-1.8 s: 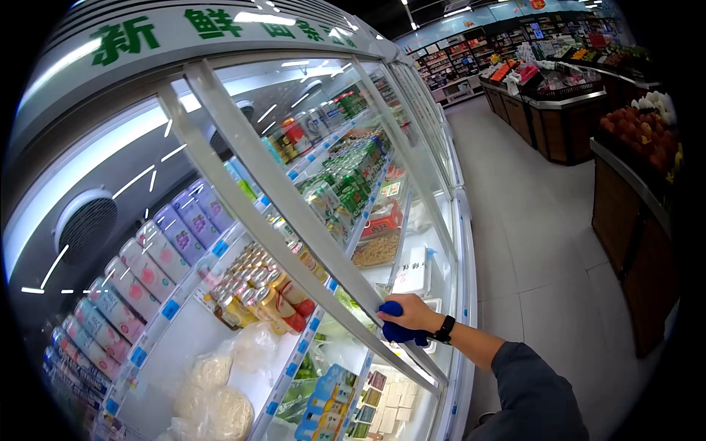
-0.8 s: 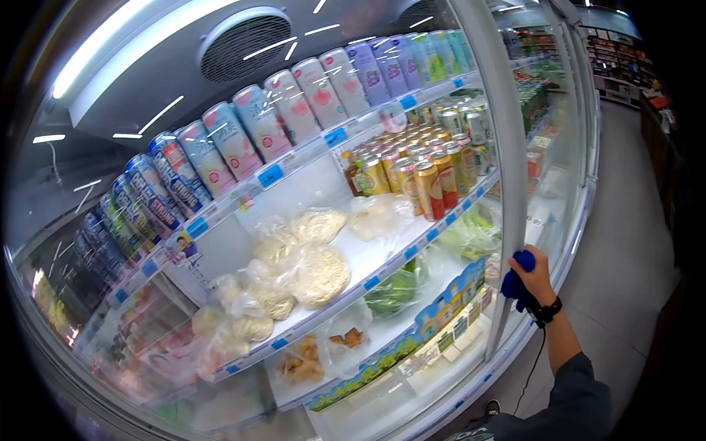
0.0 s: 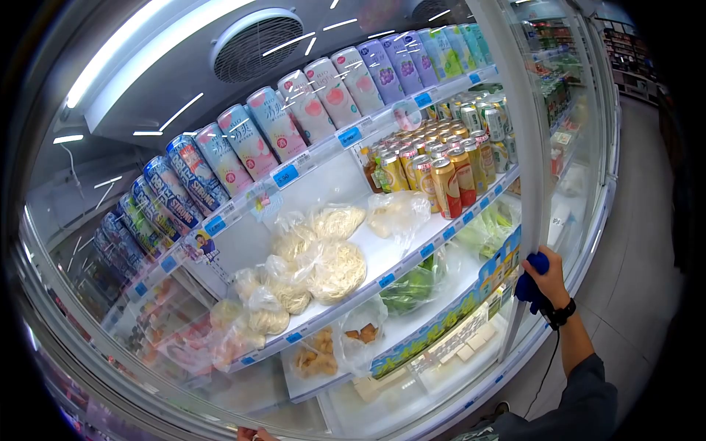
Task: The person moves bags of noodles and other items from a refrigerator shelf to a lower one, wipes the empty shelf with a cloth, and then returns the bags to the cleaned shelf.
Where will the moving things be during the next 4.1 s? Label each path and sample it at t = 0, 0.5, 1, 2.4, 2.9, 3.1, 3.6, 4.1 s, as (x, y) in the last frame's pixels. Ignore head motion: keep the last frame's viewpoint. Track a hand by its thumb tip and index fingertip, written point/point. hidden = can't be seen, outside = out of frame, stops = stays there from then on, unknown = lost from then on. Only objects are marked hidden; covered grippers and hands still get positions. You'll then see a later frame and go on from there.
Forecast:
blue cloth: (531, 282) (531, 285) (531, 286) (528, 332) (422, 388) (428, 382) (480, 407) outside
sliding glass fridge door: (307, 224) (379, 203) (501, 175) (550, 222) stops
left hand: (258, 427)/(248, 427) (347, 406)/(337, 402) (462, 354)/(437, 329) (379, 410)/(379, 398) (317, 433)/(321, 430) (319, 422)/(321, 418) (307, 350)/(280, 352) (308, 347)/(308, 349)
right hand: (525, 260)/(537, 257) (525, 260)/(534, 258) (526, 260)/(535, 260) (523, 311)/(526, 313) (412, 377)/(419, 370) (416, 376)/(423, 371) (474, 399)/(482, 397) outside

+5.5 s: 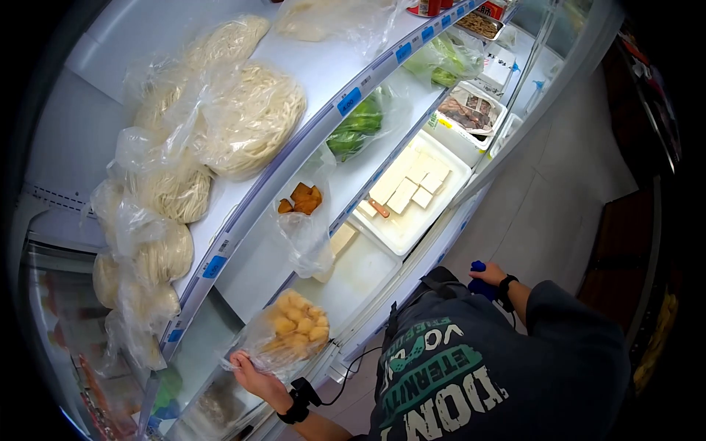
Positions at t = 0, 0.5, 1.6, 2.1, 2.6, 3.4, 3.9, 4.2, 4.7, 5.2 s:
blue cloth: (481, 281) (469, 268) (409, 228) (338, 253) (350, 271) (299, 229) (401, 230) (421, 255) (421, 275) (384, 322)
clear bag of golden tofu puffs: (293, 326) (353, 337) (353, 332) (355, 334) (352, 333) (355, 332) (343, 331) (339, 325) stops
clear bag of brown tofu pieces: (301, 207) (301, 207) (301, 207) (301, 207) (295, 224) (273, 226) (371, 254) (386, 267) (382, 281) (363, 321)
left hand: (245, 353)/(251, 356) (335, 347)/(338, 350) (336, 347)/(338, 352) (338, 354)/(330, 338) (337, 356)/(338, 348) (337, 352)/(341, 349) (324, 345)/(326, 344) (329, 342)/(329, 339) (337, 340)/(325, 332) (376, 338)/(350, 309)
right hand: (471, 272)/(478, 269) (457, 260)/(462, 255) (389, 208)/(388, 165) (318, 271)/(303, 227) (330, 283)/(306, 250) (294, 228)/(290, 205) (388, 232)/(385, 206) (415, 256)/(413, 237) (416, 276)/(411, 260) (392, 326)/(380, 319)

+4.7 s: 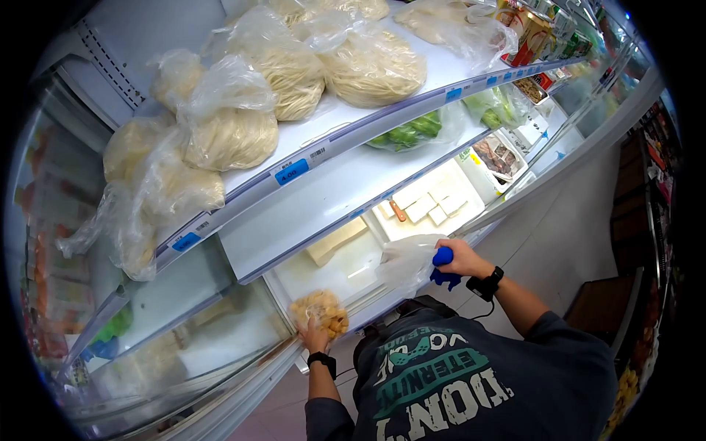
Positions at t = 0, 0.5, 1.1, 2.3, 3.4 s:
blue cloth: (443, 267) (395, 307) (429, 271) (484, 238) (531, 223)
sliding glass fridge door: (579, 116) (579, 116) (579, 116) (579, 116) (604, 120)
clear bag of brown tofu pieces: (406, 265) (378, 300) (358, 314) (387, 297) (382, 300)
left hand: (325, 326)/(312, 315) (375, 327)/(358, 291) (352, 313)/(345, 311) (382, 320)/(360, 299) (361, 344)/(336, 336)
right hand: (439, 266)/(438, 252) (402, 313)/(392, 303) (423, 266)/(412, 244) (478, 225)/(475, 219) (525, 215)/(526, 183)

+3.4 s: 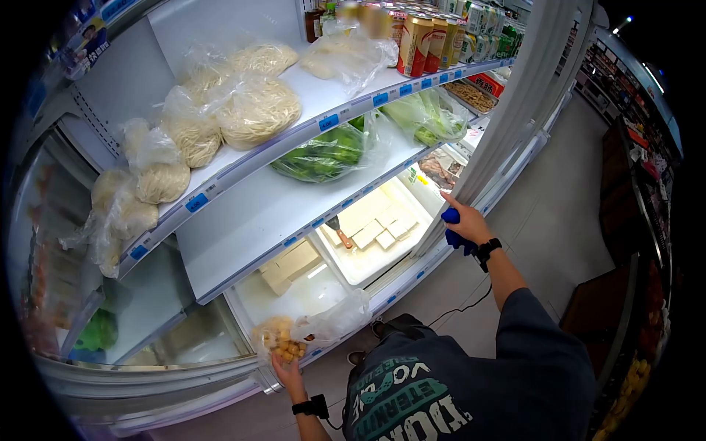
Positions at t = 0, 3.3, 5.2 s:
sliding glass fridge door: (524, 99) (529, 114) (529, 114)

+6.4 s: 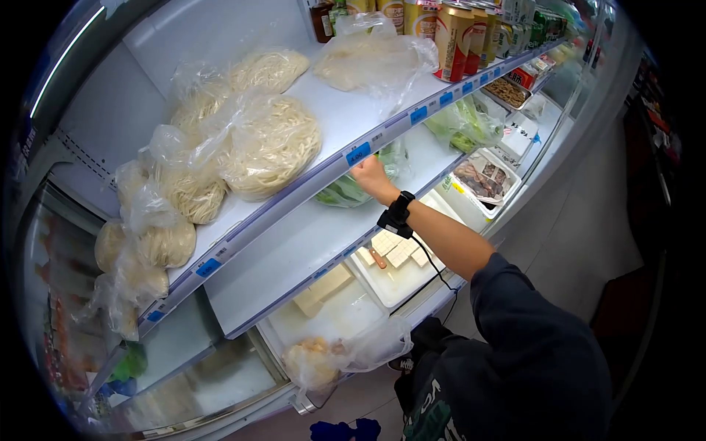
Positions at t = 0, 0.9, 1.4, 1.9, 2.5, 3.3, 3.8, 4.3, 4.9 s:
blue cloth: (344, 430) (318, 330) (312, 319) (373, 300) (374, 252) (367, 271) (354, 280) (361, 264) (360, 261)
clear bag of green peppers: (355, 184) (385, 179) (378, 186) (378, 186) (355, 212) (364, 209) (365, 209) (373, 189) (378, 174)
loose green pepper: hidden hidden hidden hidden hidden hidden hidden (410, 148) (347, 206)
left hand: (354, 438)/(329, 432) (314, 337)/(309, 305) (311, 329)/(308, 296) (382, 299)/(358, 269) (373, 257)/(341, 240) (378, 280)/(352, 263) (362, 291)/(346, 268) (372, 278)/(352, 250) (373, 277)/(348, 247)
right hand: (353, 156)/(354, 160) (330, 238)/(330, 232) (393, 187)/(397, 175) (384, 132)/(386, 121) unknown

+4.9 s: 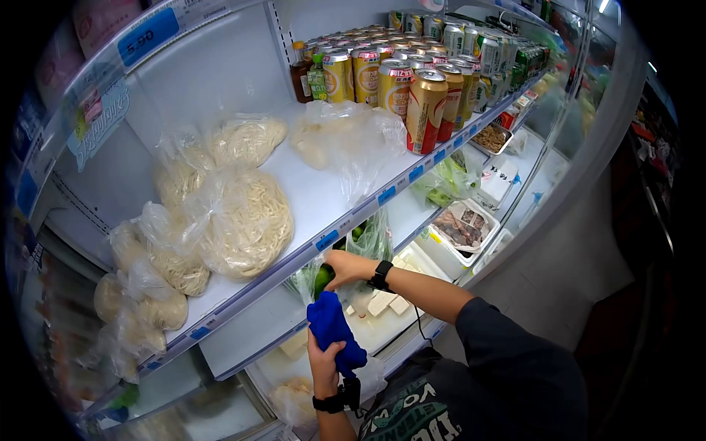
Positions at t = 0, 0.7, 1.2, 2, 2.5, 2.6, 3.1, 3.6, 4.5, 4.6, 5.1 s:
blue cloth: (334, 330) (331, 333) (348, 332) (338, 353) (323, 331) (323, 316) (359, 263) (366, 280) (308, 357) (319, 351) (341, 295)
clear bag of green peppers: (351, 251) (349, 264) (354, 264) (342, 275) (340, 275) (342, 269) (372, 244) (364, 255) (353, 250) stops
left hand: (345, 344)/(324, 316) (341, 341)/(324, 319) (357, 339)/(342, 316) (343, 358)/(328, 337) (326, 332)/(314, 314) (327, 319)/(315, 301) (364, 259)/(351, 244) (364, 283)/(355, 271) (334, 381)/(308, 352) (324, 399)/(303, 365) (156, 287)/(134, 276)
right hand: (332, 292)/(324, 266) (347, 220)/(348, 213) (318, 239)/(319, 226) (336, 220)/(335, 213) (344, 225)/(340, 221) (346, 221)/(344, 217) (373, 181)/(373, 177) (371, 186)/(372, 180) (331, 374)/(295, 350) (342, 355)/(310, 335) (299, 269)/(285, 246)

